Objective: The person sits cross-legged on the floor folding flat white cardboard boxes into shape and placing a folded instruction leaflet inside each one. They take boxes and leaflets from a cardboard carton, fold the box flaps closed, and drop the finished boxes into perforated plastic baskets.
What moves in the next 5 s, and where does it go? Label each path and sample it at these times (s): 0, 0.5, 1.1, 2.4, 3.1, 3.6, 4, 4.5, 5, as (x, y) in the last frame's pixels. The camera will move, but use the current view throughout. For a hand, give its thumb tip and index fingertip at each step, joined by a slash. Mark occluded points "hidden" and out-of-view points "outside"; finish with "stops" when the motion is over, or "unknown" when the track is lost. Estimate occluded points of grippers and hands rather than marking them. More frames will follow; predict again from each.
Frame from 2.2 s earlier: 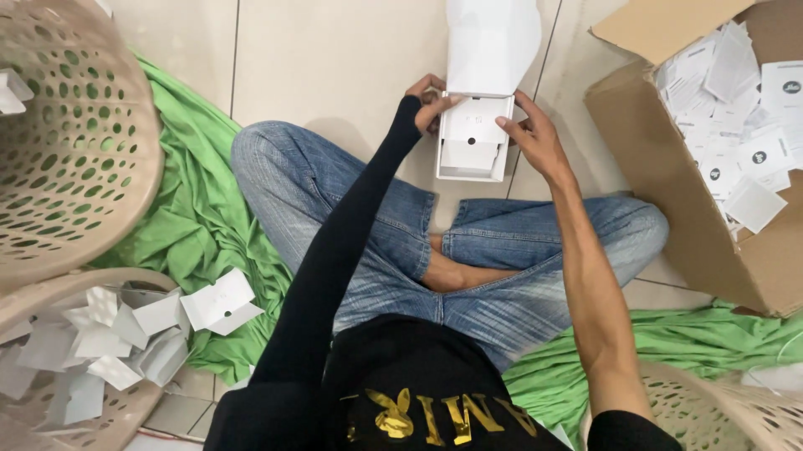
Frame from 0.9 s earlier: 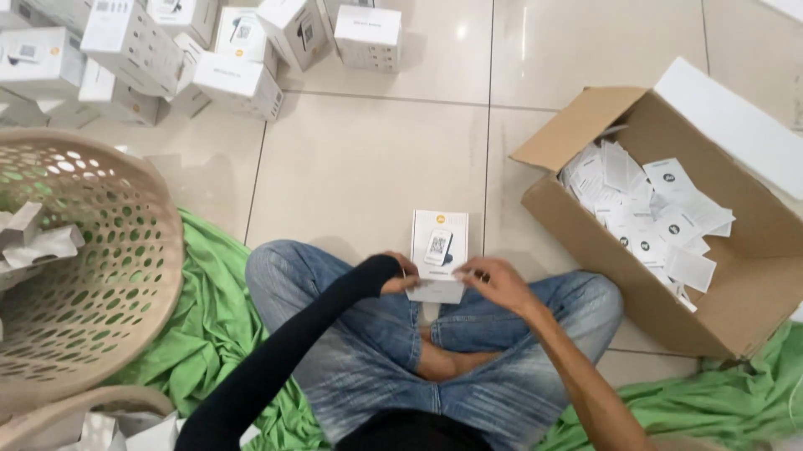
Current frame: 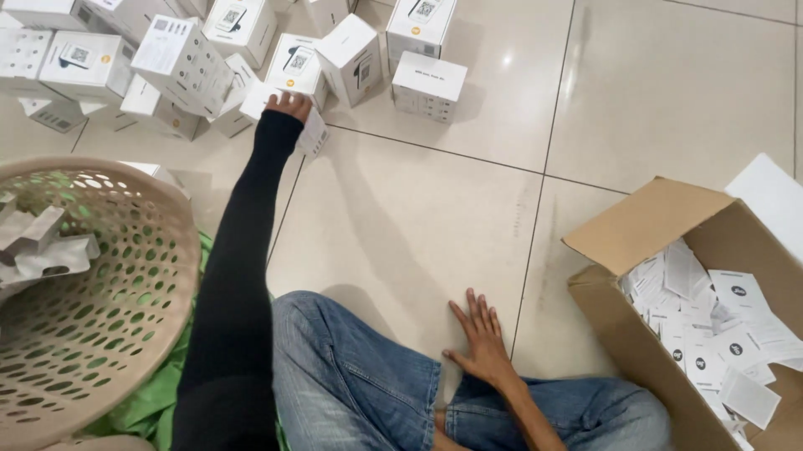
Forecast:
white product box: (284, 118) (468, 337) (468, 375) (471, 358) (486, 334) (472, 334) stops
Jio instruction leaflet: hidden hidden hidden hidden hidden (758, 279) (707, 377) (604, 357) (635, 370)
QR code card: hidden hidden hidden hidden hidden (728, 267) (669, 328) (716, 348) (751, 316)
left hand: (299, 122)/(310, 99) (436, 333)/(431, 311) (455, 383)/(431, 330) (445, 370)/(444, 356) (507, 347)/(515, 328) (664, 314)/(670, 287) (650, 332)/(646, 314) (607, 339)/(606, 329) (633, 347)/(653, 350)
right hand: (442, 352)/(452, 300) (498, 349)/(491, 329) (498, 386)/(507, 353) (514, 364)/(522, 338) (720, 347)/(719, 334) (762, 294)/(763, 292) (700, 396)/(713, 373) (733, 380)/(731, 366) (744, 357)/(742, 345)

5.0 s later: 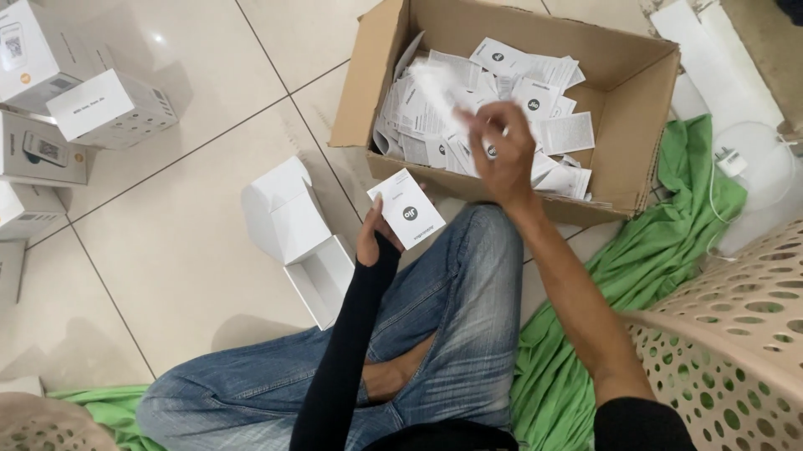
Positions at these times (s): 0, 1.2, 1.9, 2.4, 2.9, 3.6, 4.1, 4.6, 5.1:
white product box: (319, 273) (319, 273) (319, 273) (319, 273) (319, 273) (319, 273) (338, 291) (328, 307) (328, 307)
Jio instruction leaflet: (406, 209) (330, 292) (337, 279) (342, 269) (342, 269) (342, 269) hidden hidden hidden
QR code card: (439, 90) (330, 297) hidden hidden hidden (313, 326) hidden hidden hidden
white cardboard insert with slot: hidden hidden hidden outside (285, 378) (362, 347) (338, 301) (328, 313) (328, 313)
left hand: (377, 197)/(406, 181) (324, 285)/(316, 273) outside outside (264, 412)/(244, 398) (328, 367)/(321, 341) (310, 287)/(306, 280) outside outside
right hand: (459, 129)/(451, 121) (347, 306)/(333, 276) (221, 422)/(199, 405) (214, 427)/(200, 422) (315, 407)/(301, 353) (372, 315)/(360, 308) (341, 281)/(331, 280) outside outside

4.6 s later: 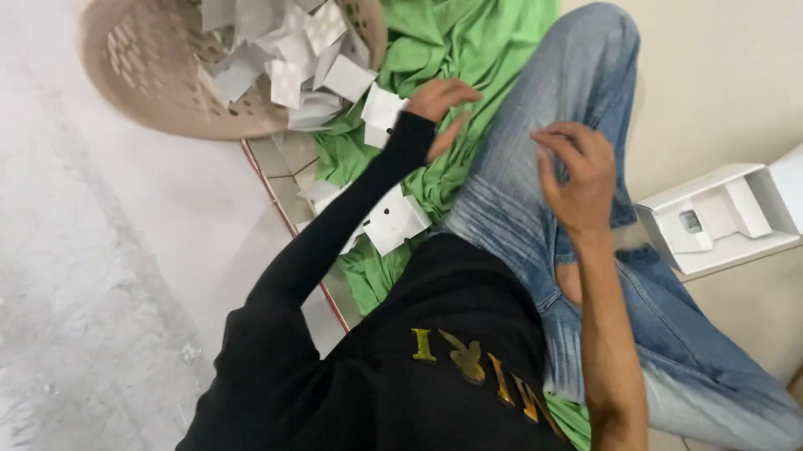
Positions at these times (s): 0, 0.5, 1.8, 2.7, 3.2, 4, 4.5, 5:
white product box: (715, 219) (715, 219) (738, 230) (744, 216) (757, 239) (739, 235) (740, 238) (679, 236)
white cardboard insert with round hole: (384, 116) (404, 128) (752, 234) (768, 221) hidden hidden hidden hidden
left hand: (465, 114)/(475, 96) (382, 140)/(371, 89) (715, 214)/(792, 183) outside (713, 214)/outside (717, 229)/outside (721, 227)/outside (646, 222)/(747, 216)
right hand: (540, 151)/(537, 138) (414, 143)/(418, 102) (762, 287)/outside outside (768, 268)/outside (726, 275)/outside (737, 280)/outside (754, 316)/(776, 249)

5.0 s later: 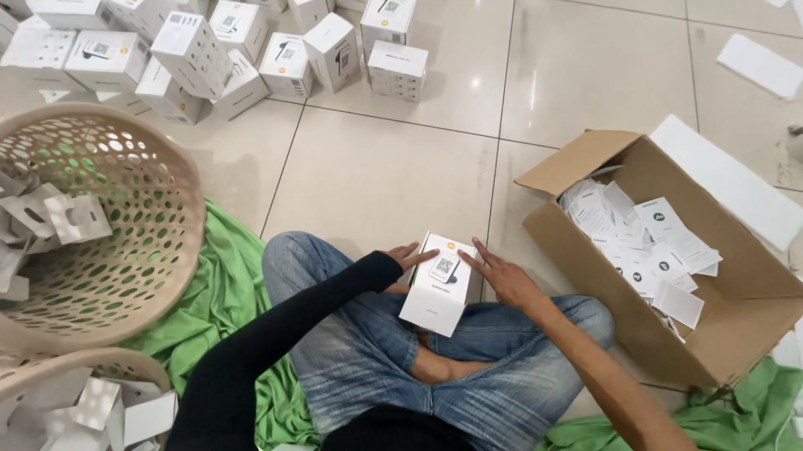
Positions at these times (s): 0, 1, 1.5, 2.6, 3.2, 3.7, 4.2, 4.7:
white product box: (439, 283) (454, 240) (455, 241) hidden hidden hidden hidden hidden
left hand: (415, 294)/(439, 250) (439, 277)/(431, 216) (434, 274)/(429, 224) (419, 293)/(423, 270) (209, 210)/(203, 185) (258, 78)/(227, 65) (261, 73)/(227, 58) (278, 116)/(250, 98)
right hand: (501, 282)/(460, 251) (467, 252)/(480, 227) (466, 265)/(487, 234) (433, 309)/(427, 288) (277, 256)/(264, 243) (317, 226)/(317, 198) stops

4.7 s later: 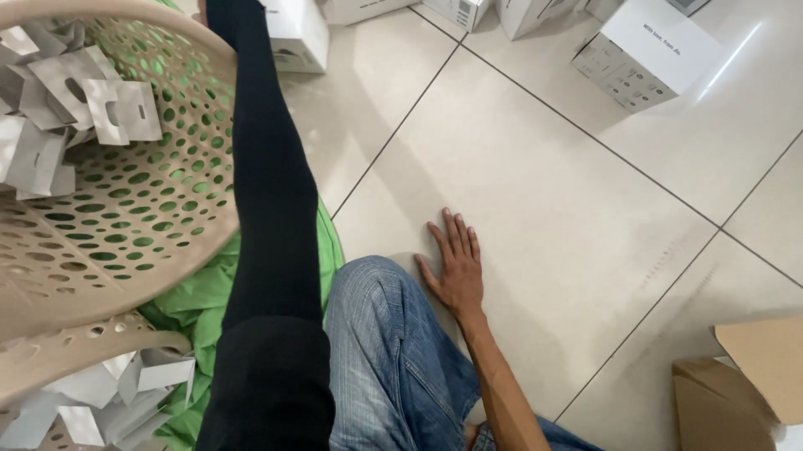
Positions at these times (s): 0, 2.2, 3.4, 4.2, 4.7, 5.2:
white product box: hidden hidden outside (579, 401) (557, 403) (557, 403)
right hand: (417, 260)/(430, 225) (420, 263)/(433, 231) outside (590, 435)/(613, 406) outside outside

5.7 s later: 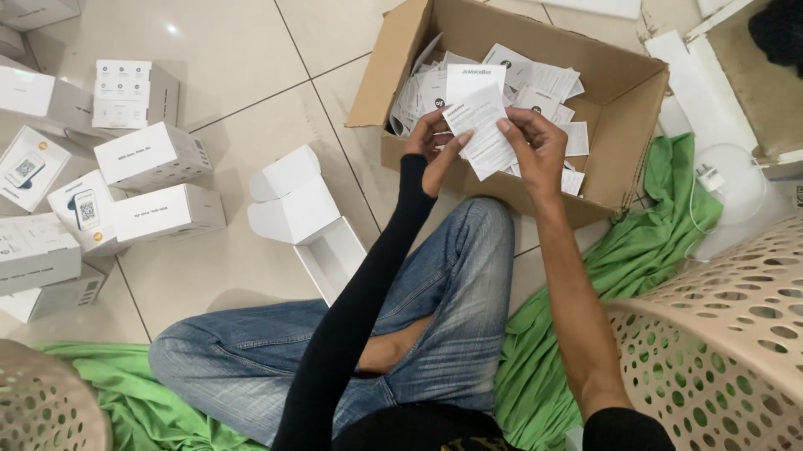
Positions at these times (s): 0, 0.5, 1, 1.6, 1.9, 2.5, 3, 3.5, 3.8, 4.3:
white product box: (329, 253) (329, 253) (329, 253) (329, 253) (330, 270) (278, 323) stops
Jio instruction leaflet: (474, 85) (442, 161) (398, 224) (372, 258) (340, 273) (298, 320) (244, 381) hidden hidden hidden
QR code card: (483, 132) (537, 154) (394, 222) (373, 257) (340, 273) (297, 321) (242, 382) hidden hidden hidden
beige perforated plastic basket: (45, 401) (45, 401) (45, 401) (45, 401) (45, 401) (45, 401) outside (66, 388) outside outside
heap of white cardboard inserts: outside outside outside outside outside hidden hidden hidden (17, 450) outside
left hand: (459, 138)/(444, 109) (428, 161)/(429, 157) (385, 217)/(388, 204) (361, 250)/(366, 235) (346, 264)/(340, 252) outside outside outside outside (148, 385)/(88, 372)
right hand: (502, 124)/(500, 113) (538, 158)/(540, 152) (543, 150)/(547, 138) (395, 242)/(391, 224) (352, 273)/(343, 248) (215, 369)/(189, 357) (194, 423)/(177, 424) (82, 414)/(77, 345) (49, 375)/outside (264, 317)/(235, 262)

